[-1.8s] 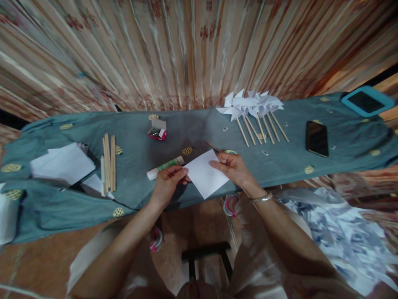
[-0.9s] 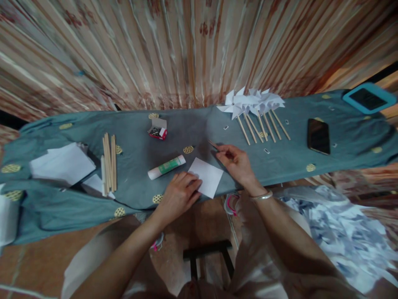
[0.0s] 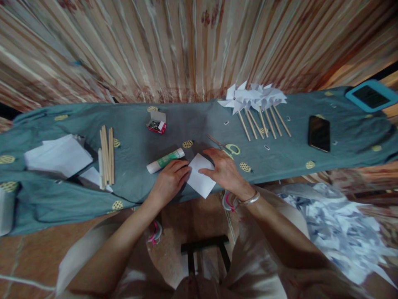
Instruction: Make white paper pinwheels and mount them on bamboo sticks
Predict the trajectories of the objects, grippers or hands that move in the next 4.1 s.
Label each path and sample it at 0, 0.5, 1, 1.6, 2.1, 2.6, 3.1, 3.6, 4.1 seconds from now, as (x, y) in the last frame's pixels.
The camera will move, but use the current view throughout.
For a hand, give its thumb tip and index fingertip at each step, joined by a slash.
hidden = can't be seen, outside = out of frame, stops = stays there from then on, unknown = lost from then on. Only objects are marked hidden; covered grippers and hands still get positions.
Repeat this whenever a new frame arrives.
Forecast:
white paper square: (201, 175) (201, 160) (201, 160) (203, 158) (202, 160) (203, 162) (201, 162) (202, 162) (201, 159)
left hand: (189, 173)/(193, 169) (186, 172)/(192, 168) (182, 175)/(190, 167) (183, 174)/(191, 168) (184, 173)/(191, 167) (184, 174)/(191, 168) (181, 175)/(191, 169) (182, 187)/(198, 181) (191, 191)/(200, 184)
right hand: (201, 169)/(201, 153) (207, 150)/(203, 142) (196, 171)/(187, 170) (196, 175)/(188, 176) (200, 182)/(194, 185) (205, 189)/(198, 190) (215, 173)/(207, 166) (210, 177)/(203, 171) (198, 176)/(189, 175)

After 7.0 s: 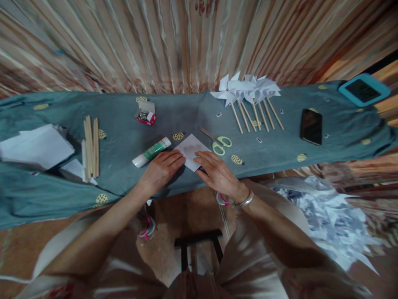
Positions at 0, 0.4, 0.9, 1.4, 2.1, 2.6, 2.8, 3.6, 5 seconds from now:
white paper square: (192, 152) (191, 155) (186, 160) (182, 158) (182, 157) (182, 157) (183, 156) (183, 157) (186, 159)
left hand: (179, 165)/(186, 161) (179, 170)/(184, 160) (175, 167)/(178, 155) (190, 191)/(196, 175) unknown
right hand: (196, 171)/(192, 163) (194, 169)/(190, 169) (191, 159)/(191, 162) (190, 153)/(189, 156) (190, 152)/(189, 155) (190, 152)/(190, 154) (189, 151)/(190, 154) (190, 152)/(189, 152) (205, 164)/(202, 153)

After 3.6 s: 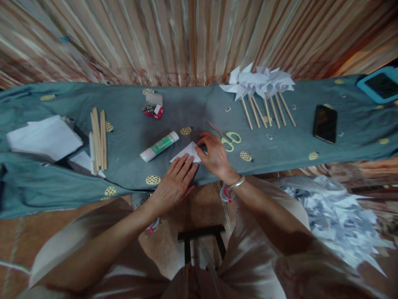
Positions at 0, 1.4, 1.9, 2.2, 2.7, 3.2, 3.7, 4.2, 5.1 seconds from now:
white paper square: (190, 152) (193, 154) (193, 154) (193, 153) (193, 166) (195, 160) (195, 162) (190, 160) (194, 158)
left hand: (192, 183)/(198, 165) (186, 184)/(193, 162) (173, 188)/(177, 165) (174, 187)/(177, 165) (183, 173)/(190, 153) (184, 171)/(191, 166) (181, 175)/(188, 172) (179, 171)/(181, 170) (191, 188)/(196, 165)
right hand: (197, 147)/(196, 146) (213, 160)/(210, 149) (213, 160)/(209, 151) (205, 159)/(204, 149) (192, 168)/(191, 167) (207, 153)/(202, 155) (207, 167)/(198, 165) (201, 164)/(200, 167) (203, 163)/(198, 158)

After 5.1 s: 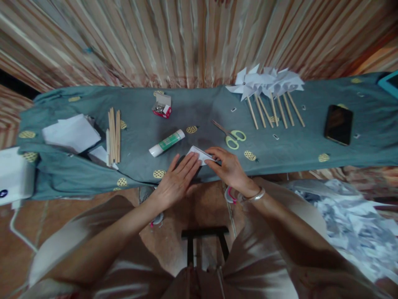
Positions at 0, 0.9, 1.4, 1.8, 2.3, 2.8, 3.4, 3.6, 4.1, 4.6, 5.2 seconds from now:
white paper square: (199, 155) (200, 155) (201, 155) (201, 155) (201, 155) (202, 156) (197, 157) (196, 158) (195, 158) (195, 158) (182, 145)
left hand: (195, 184)/(201, 162) (196, 180)/(200, 159) (196, 180)/(201, 159) (196, 180)/(202, 158) (196, 180)/(200, 159) (196, 180)/(200, 159) (181, 184)/(186, 165) (177, 186)/(180, 168) (174, 187)/(178, 170) (174, 185)/(179, 168) (168, 146)/(174, 142)
right hand: (207, 160)/(202, 155) (207, 159)/(204, 154) (206, 159)/(204, 154) (205, 158)/(203, 153) (201, 160)/(201, 150) (212, 158)/(210, 149) (213, 158)/(211, 150) (213, 158)/(211, 150) (216, 158)/(212, 150) (204, 162)/(204, 154) (197, 148)/(197, 150)

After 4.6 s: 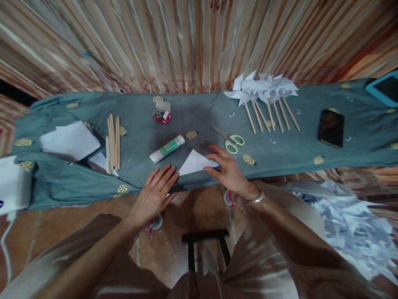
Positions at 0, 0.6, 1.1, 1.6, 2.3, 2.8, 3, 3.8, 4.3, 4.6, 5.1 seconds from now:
white paper square: (196, 163) (183, 151) (190, 153) (187, 142) (178, 135) (170, 132) (171, 129) stops
green-handled scissors: (228, 140) (228, 140) (228, 140) (226, 139) (214, 138) (204, 149) (207, 149) (201, 156) stops
left hand: (175, 190)/(180, 173) (170, 153)/(175, 148) (186, 154)/(183, 162) (183, 145)/(180, 153) (176, 139)/(173, 147) (166, 137)/(165, 145) (167, 134)/(165, 143) (168, 129)/(167, 136) stops
right hand: (205, 167)/(205, 159) (198, 154)/(198, 156) (217, 144)/(212, 138) (230, 143)/(228, 138) (213, 142)/(212, 139) (204, 152)/(201, 153) (205, 151)/(201, 149) (199, 165)/(193, 159) stops

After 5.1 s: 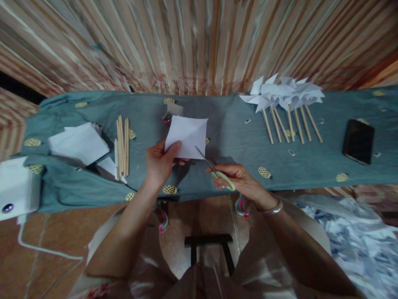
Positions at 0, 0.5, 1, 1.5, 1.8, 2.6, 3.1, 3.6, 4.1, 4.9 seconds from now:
white paper square: (187, 137) (189, 139) (190, 140) (192, 141) (192, 142) (192, 143) (189, 138) (206, 155) (215, 168) (207, 146)
green-handled scissors: (215, 170) (214, 170) (215, 170) (215, 170) (214, 171) (214, 170) (222, 173) (252, 144) (242, 151) (231, 153)
left hand: (183, 140)/(181, 147) (185, 144)/(184, 147) (186, 144)/(184, 149) (188, 146)/(186, 150) (187, 146)/(186, 150) (189, 146)/(186, 150) (185, 144)/(183, 149) (201, 159)/(197, 168) (211, 167)/(203, 174) (212, 164)/(212, 165)
right hand: (214, 180)/(207, 172) (214, 181)/(206, 172) (213, 182)/(206, 172) (213, 182)/(206, 172) (213, 182)/(206, 172) (213, 181)/(206, 174) (227, 190)/(215, 179) (249, 152)/(241, 144) (231, 164)/(231, 152) (215, 162)/(222, 150)

